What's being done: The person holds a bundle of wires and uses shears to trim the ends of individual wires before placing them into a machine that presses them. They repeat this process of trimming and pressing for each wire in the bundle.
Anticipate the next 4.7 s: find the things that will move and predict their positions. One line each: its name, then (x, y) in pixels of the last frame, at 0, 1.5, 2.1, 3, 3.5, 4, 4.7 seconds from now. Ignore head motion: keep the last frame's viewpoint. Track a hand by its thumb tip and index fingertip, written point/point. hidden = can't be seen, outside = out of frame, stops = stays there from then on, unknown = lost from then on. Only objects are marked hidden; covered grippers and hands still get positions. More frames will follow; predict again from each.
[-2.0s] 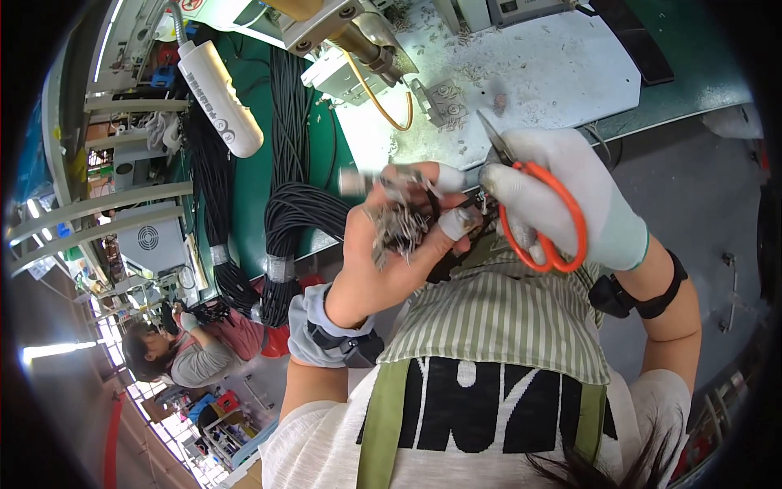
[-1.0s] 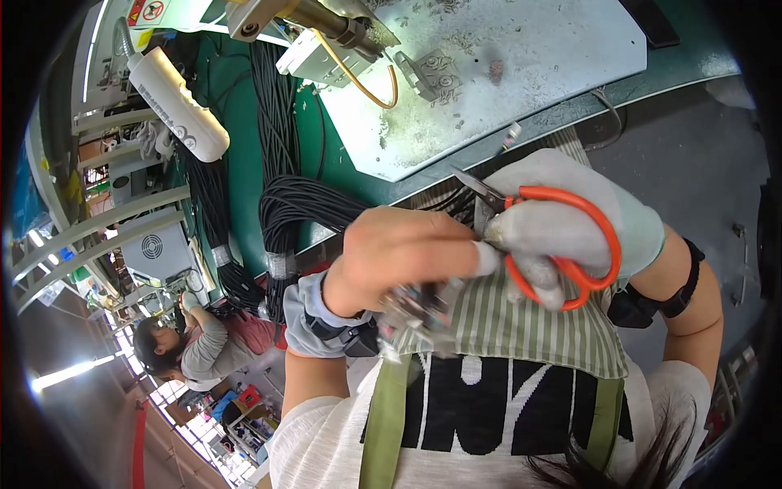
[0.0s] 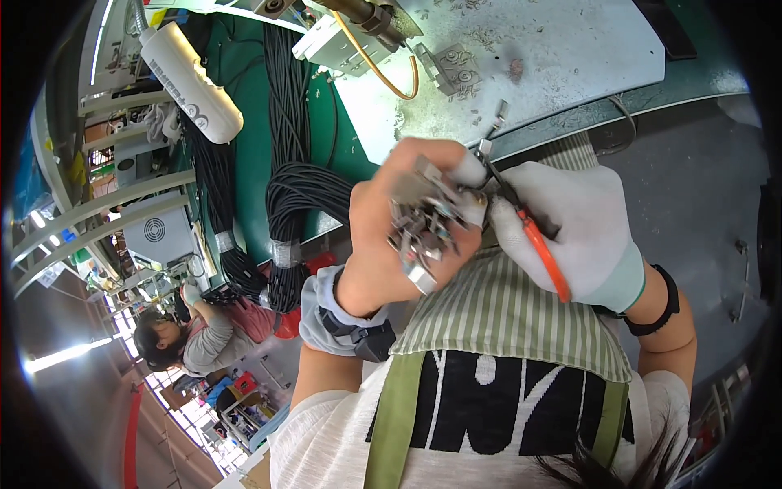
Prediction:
orange-handled shears: (525, 220) (467, 57) (466, 64) (484, 68) (534, 156) (534, 161) (531, 225)
bundle of black cables with metal plugs: (425, 220) (387, 129) (388, 136) (374, 134) (431, 214) (415, 195) (408, 216)
left hand: (473, 199)/(460, 157) (411, 81)/(405, 82) (412, 86)/(408, 93) (388, 97)/(394, 97) (480, 229)/(484, 202) (479, 193)/(459, 170) (462, 189)/(436, 157)
right hand: (495, 210)/(517, 207) (442, 72)/(445, 61) (459, 89)/(435, 71) (464, 77)/(477, 87) (504, 160)/(503, 156) (514, 158)/(517, 147) (526, 218)/(525, 201)

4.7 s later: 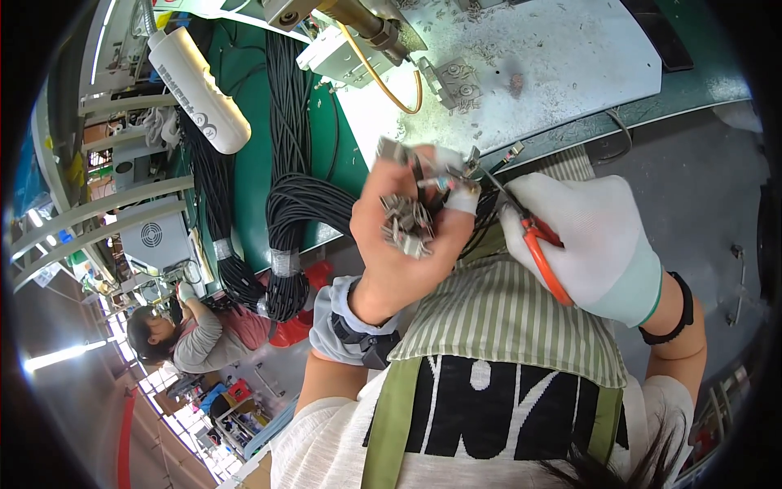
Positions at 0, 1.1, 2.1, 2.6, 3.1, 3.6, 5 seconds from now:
orange-handled shears: (530, 230) (503, 100) (465, 76) (465, 70) (616, 126) (569, 160) (549, 228)
bundle of black cables with metal plugs: (409, 220) (381, 158) (385, 145) (388, 142) (360, 177) (431, 204) (445, 192)
left hand: (462, 194)/(438, 162) (390, 104)/(387, 100) (416, 100)/(401, 97) (413, 104)/(404, 112) (390, 167)/(396, 156) (487, 198)/(470, 168) (498, 187)/(492, 160)
right hand: (526, 223)/(525, 206) (482, 103)/(497, 121) (471, 78)/(452, 65) (436, 75)/(455, 85) (587, 115)/(583, 101) (544, 153)/(550, 182) (525, 213)/(527, 196)

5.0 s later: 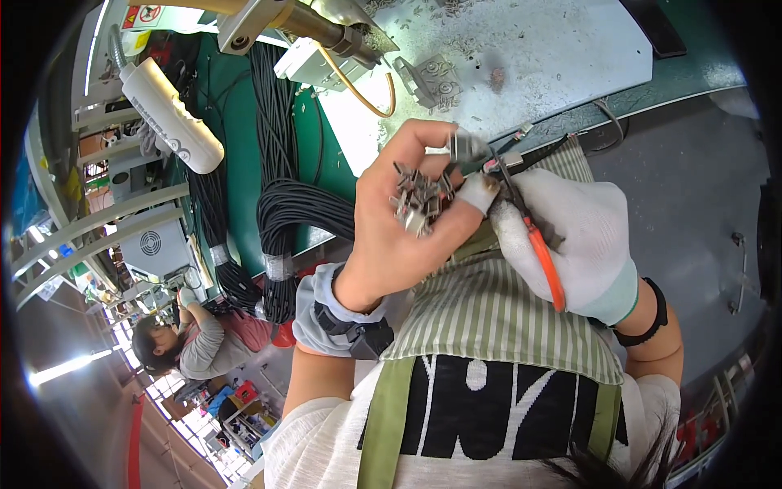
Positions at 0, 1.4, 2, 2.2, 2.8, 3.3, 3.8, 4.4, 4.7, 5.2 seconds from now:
orange-handled shears: (532, 230) (441, 66) (438, 63) (442, 68) (580, 82) (543, 133) (506, 203) (518, 216) (491, 197) (489, 208)
bundle of black cables with metal plugs: (423, 198) (376, 147) (385, 149) (384, 150) (343, 190) (429, 196) (395, 195) (394, 202) (402, 195) (408, 198)
left hand: (477, 190)/(469, 162) (397, 97)/(386, 86) (402, 98)/(391, 89) (398, 98)/(390, 90) (347, 144)/(350, 129) (493, 201)/(490, 160) (450, 183)/(436, 155) (437, 177)/(417, 147) (442, 178)/(425, 156) (432, 176)/(423, 156)
right hand: (506, 215)/(508, 197) (407, 70)/(430, 85) (419, 85)/(414, 54) (415, 75)/(419, 70) (541, 85)/(548, 68) (509, 151)/(514, 147) (510, 173)/(507, 144) (486, 215)/(486, 194) (480, 173)/(489, 156) (474, 205)/(484, 193)

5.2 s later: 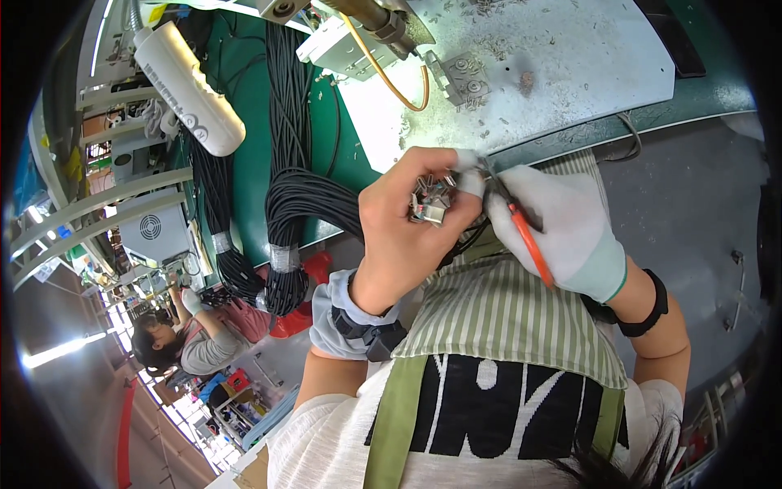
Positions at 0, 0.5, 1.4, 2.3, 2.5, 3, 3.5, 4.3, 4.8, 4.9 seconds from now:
orange-handled shears: (516, 215) (487, 77) (479, 66) (559, 80) (628, 117) (510, 198) (546, 193) (558, 187) (520, 215) (512, 218)
bundle of black cables with metal plugs: (433, 198) (400, 155) (406, 157) (369, 168) (377, 180) (440, 219) (462, 217) (469, 223) (413, 180) (421, 185)
left hand: (458, 178)/(452, 157) (416, 91)/(415, 85) (431, 99)/(423, 97) (372, 118)/(376, 111) (424, 182)/(419, 152) (477, 242)/(478, 145) (485, 206)/(471, 154) (480, 196)/(484, 169) (456, 173)/(449, 154) (465, 181)/(458, 158)
right hand: (501, 210)/(511, 199) (452, 71)/(485, 93) (452, 76)/(477, 82) (537, 77)/(543, 82) (599, 102)/(601, 89) (487, 200)/(496, 177) (517, 178)/(521, 213) (531, 174)/(522, 193) (520, 178)/(523, 160) (517, 195)/(517, 176)

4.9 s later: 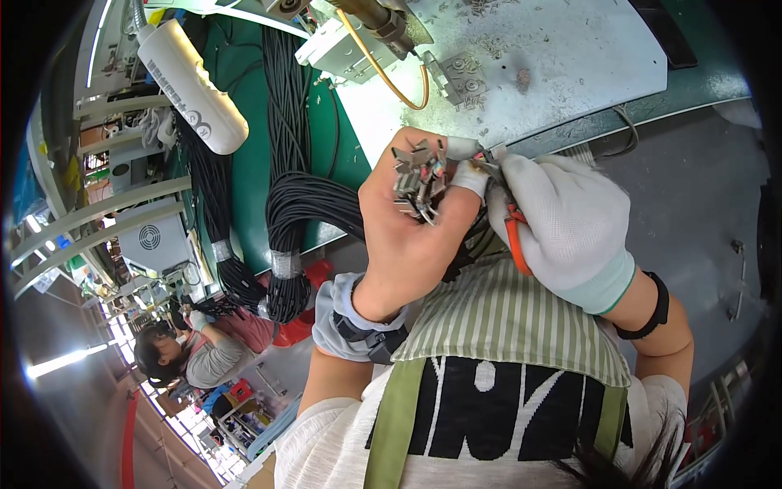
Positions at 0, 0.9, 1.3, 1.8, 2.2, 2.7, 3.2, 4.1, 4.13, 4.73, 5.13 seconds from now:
orange-handled shears: (511, 210) (512, 198) (548, 158) (485, 62) (474, 59) (473, 58) (575, 94) (547, 272) (546, 272) (567, 200) (498, 204)
bundle of black cables with metal plugs: (420, 181) (440, 183) (387, 193) (405, 143) (403, 144) (405, 144) (363, 174) (417, 201) (417, 200) (419, 194) (442, 199)
left hand: (463, 175)/(456, 153) (480, 179)/(452, 154) (406, 130)/(400, 130) (424, 82)/(420, 88) (421, 86)/(419, 89) (422, 86)/(420, 97) (349, 117)/(366, 113) (459, 229)/(477, 223) (460, 229)/(477, 223) (461, 229)/(481, 163) (471, 240)/(482, 162)
right hand: (515, 188)/(514, 169) (499, 176)/(519, 168) (519, 137)/(533, 157) (477, 98)/(455, 69) (437, 56)/(468, 81) (441, 56)/(462, 74) (547, 83)/(554, 103) (527, 294)/(550, 283) (526, 295)/(550, 283) (531, 204)/(542, 186) (472, 207)/(475, 192)

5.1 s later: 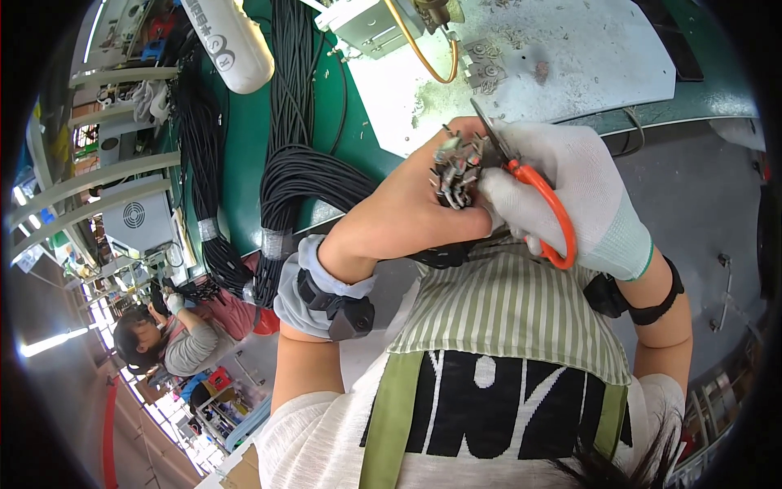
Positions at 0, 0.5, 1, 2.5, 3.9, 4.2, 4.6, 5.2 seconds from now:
orange-handled shears: (520, 177) (548, 170) (531, 201) (525, 205) (521, 199) (516, 199) (552, 136) (502, 40)
bundle of black cables with metal plugs: (457, 174) (452, 168) (398, 163) (418, 159) (410, 152) (417, 149) (398, 159) (412, 115)
left hand: (486, 217)/(499, 140) (481, 203)/(488, 148) (450, 159)/(441, 144) (479, 170)/(460, 141) (472, 167)/(463, 139) (466, 169)/(457, 145) (427, 114)/(423, 114) (438, 59)/(433, 68)
right hand: (496, 178)/(496, 166) (520, 163)/(517, 160) (514, 165)/(524, 152) (509, 192)/(523, 180) (497, 206)/(494, 203) (489, 185)/(492, 172) (522, 123)/(532, 131) (469, 32)/(493, 63)

